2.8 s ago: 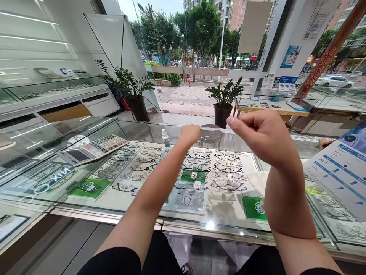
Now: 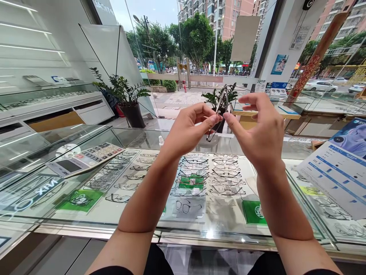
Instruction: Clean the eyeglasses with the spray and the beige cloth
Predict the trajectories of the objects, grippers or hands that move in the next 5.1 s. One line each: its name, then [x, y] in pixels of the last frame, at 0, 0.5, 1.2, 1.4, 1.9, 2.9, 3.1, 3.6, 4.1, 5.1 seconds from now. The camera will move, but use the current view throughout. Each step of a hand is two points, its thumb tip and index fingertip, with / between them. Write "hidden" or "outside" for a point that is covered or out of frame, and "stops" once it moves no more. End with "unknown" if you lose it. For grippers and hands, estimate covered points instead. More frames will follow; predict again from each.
thin-framed eyeglasses: [219, 113] [217, 113] [214, 107] [219, 110] [219, 117] [221, 143] [221, 144] [215, 149] [209, 155] [214, 149]
small spray bottle: [161, 141] [161, 141] [161, 141] [161, 141] [162, 142] [163, 142] [164, 141] [189, 149] [193, 154] [197, 156]
left hand: [230, 116]/[214, 122] [229, 115]/[214, 121] [224, 112]/[212, 116] [225, 115]/[215, 119] [224, 120]/[217, 123] [170, 146]/[166, 144] [169, 145]/[166, 144] [189, 138]/[196, 146] [195, 145]/[198, 154] [206, 154]/[201, 158]
right hand: [226, 114]/[234, 102] [240, 121]/[231, 102] [227, 129]/[217, 120] [211, 130]/[209, 118] [213, 130]/[208, 123] [222, 145]/[219, 147] [220, 147]/[217, 149] [213, 150]/[213, 155] [206, 156]/[206, 164] [210, 152]/[209, 158]

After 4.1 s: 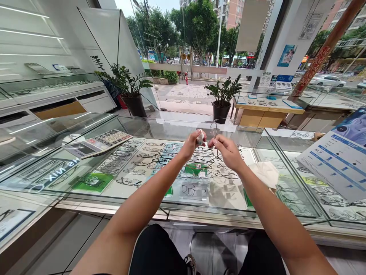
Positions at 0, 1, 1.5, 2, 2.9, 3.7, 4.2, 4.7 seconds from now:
thin-framed eyeglasses: [215, 139] [220, 133] [220, 132] [221, 134] [222, 133] [303, 141] [323, 146] [260, 129]
small spray bottle: [200, 138] [204, 141] [205, 141] [157, 121] [151, 129] [154, 134] stops
beige cloth: [266, 173] [266, 173] [266, 173] [266, 173] [266, 173] [269, 176] [277, 180] [228, 146]
left hand: [202, 129]/[204, 140] [212, 139]/[206, 143] [212, 138]/[206, 144] [161, 126]/[159, 124] [162, 135]/[152, 128] [256, 161]/[257, 159] [273, 163]/[271, 159] [228, 122]/[221, 131]
right hand: [213, 139]/[213, 147] [217, 135]/[215, 142] [217, 135]/[213, 141] [218, 135]/[214, 140] [219, 134]/[216, 139] [308, 141]/[295, 144] [332, 148]/[313, 149] [261, 128]/[252, 132]

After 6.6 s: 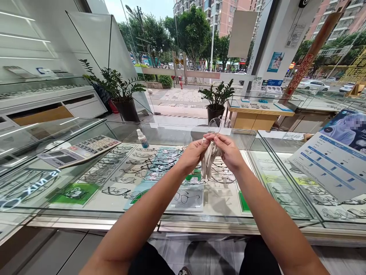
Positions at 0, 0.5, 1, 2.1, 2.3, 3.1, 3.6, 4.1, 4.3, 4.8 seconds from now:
beige cloth: [208, 160] [211, 161] [209, 158] [212, 154] [212, 154] [210, 155] [208, 156] [209, 156] [210, 156] [215, 155]
left hand: [212, 139]/[215, 147] [214, 140]/[213, 147] [216, 141]/[215, 145] [220, 149]/[218, 140] [219, 147]/[218, 139] [218, 145]/[214, 139] [215, 143]/[211, 141] [212, 139]/[210, 141] [210, 137]/[212, 142] [215, 142]/[217, 147]
right hand: [214, 137]/[208, 140] [212, 138]/[205, 138] [213, 137]/[209, 138] [216, 136]/[216, 138] [215, 136]/[215, 138] [214, 138]/[214, 140] [212, 138]/[209, 141] [212, 138]/[210, 141] [212, 137]/[209, 141] [216, 136]/[216, 138]

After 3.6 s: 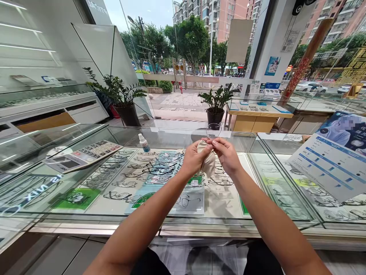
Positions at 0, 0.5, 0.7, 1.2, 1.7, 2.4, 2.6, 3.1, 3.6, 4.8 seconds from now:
beige cloth: [207, 158] [208, 158] [208, 158] [213, 157] [214, 155] [213, 156] [211, 157] [212, 156] [213, 156] [202, 150]
left hand: [214, 145]/[211, 143] [212, 142]/[210, 144] [209, 140]/[211, 144] [214, 145]/[217, 150] [220, 153]/[219, 147] [215, 146]/[212, 151] [216, 148]/[214, 149] [218, 150]/[214, 142] [213, 145]/[215, 150] [199, 133]/[204, 140]

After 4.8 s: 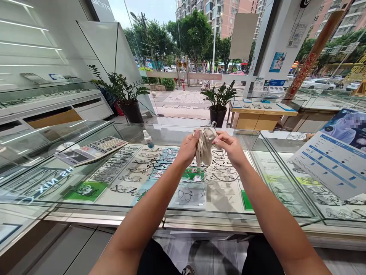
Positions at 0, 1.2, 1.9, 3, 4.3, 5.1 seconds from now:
left hand: [201, 129]/[206, 137] [205, 133]/[205, 140] [214, 144]/[207, 138] [213, 144]/[209, 134] [209, 138]/[209, 135] [195, 126]/[194, 129]
right hand: [213, 140]/[213, 144] [210, 143]/[214, 150] [211, 142]/[213, 147] [207, 146]/[209, 151] [209, 143]/[210, 148] [214, 138]/[215, 144]

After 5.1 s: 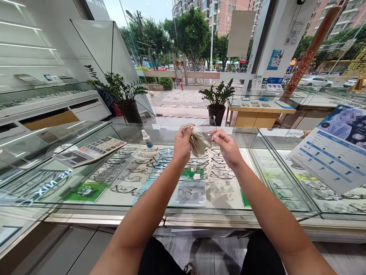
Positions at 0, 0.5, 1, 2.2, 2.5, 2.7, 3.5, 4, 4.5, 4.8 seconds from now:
thin-framed eyeglasses: [210, 134] [218, 139] [212, 138] [210, 127] [210, 127] [210, 128] [211, 128] [210, 128] stops
beige cloth: [198, 141] [194, 140] [192, 141] [187, 137] stops
left hand: [193, 124]/[192, 127] [212, 141]/[202, 128] [209, 140]/[199, 124] [203, 133]/[192, 123] [203, 133]/[193, 123] [204, 132]/[193, 123] [204, 132]/[195, 123] [204, 132]/[194, 123] stops
right hand: [212, 135]/[213, 142] [219, 132]/[221, 140] [219, 138]/[221, 131] [216, 133]/[225, 121] [217, 133]/[225, 122] [216, 133]/[224, 122] [217, 133]/[225, 121] [217, 133]/[225, 121] [216, 134]/[224, 122] [215, 134]/[223, 124]

